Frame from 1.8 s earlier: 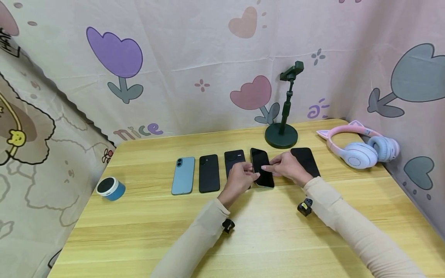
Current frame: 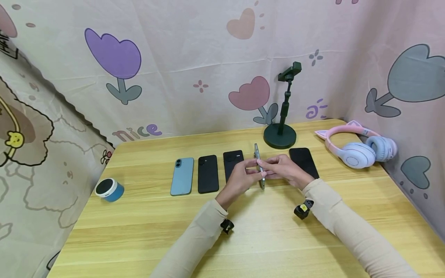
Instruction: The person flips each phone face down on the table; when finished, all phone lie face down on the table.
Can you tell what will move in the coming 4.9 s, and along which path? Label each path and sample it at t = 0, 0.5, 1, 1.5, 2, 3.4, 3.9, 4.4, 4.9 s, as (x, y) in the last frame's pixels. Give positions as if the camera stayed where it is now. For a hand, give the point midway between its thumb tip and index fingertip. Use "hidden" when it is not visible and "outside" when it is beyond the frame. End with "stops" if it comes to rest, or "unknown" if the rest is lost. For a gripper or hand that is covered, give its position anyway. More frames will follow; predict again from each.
left hand: (260, 167) (262, 171) (263, 175) (264, 177) (265, 178) (280, 175) (288, 180) (295, 181) (297, 177)
right hand: (255, 164) (258, 162) (262, 160) (266, 161) (268, 164) (292, 162) (314, 151) (310, 168) (308, 168)

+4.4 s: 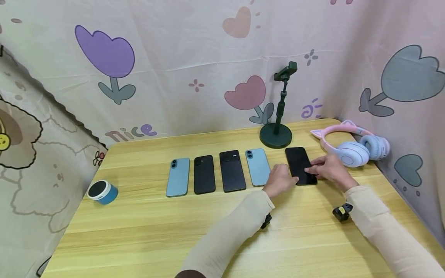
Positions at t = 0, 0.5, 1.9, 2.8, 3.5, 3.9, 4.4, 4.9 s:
black smartphone: (300, 165) (299, 166) (291, 166) (286, 166) stops
left hand: (292, 181) (293, 176) (284, 168) (281, 166) (283, 167) (285, 169) (288, 171) (289, 173)
right hand: (306, 167) (304, 168) (293, 165) (286, 162) (284, 161) (284, 161) (287, 159) (294, 161)

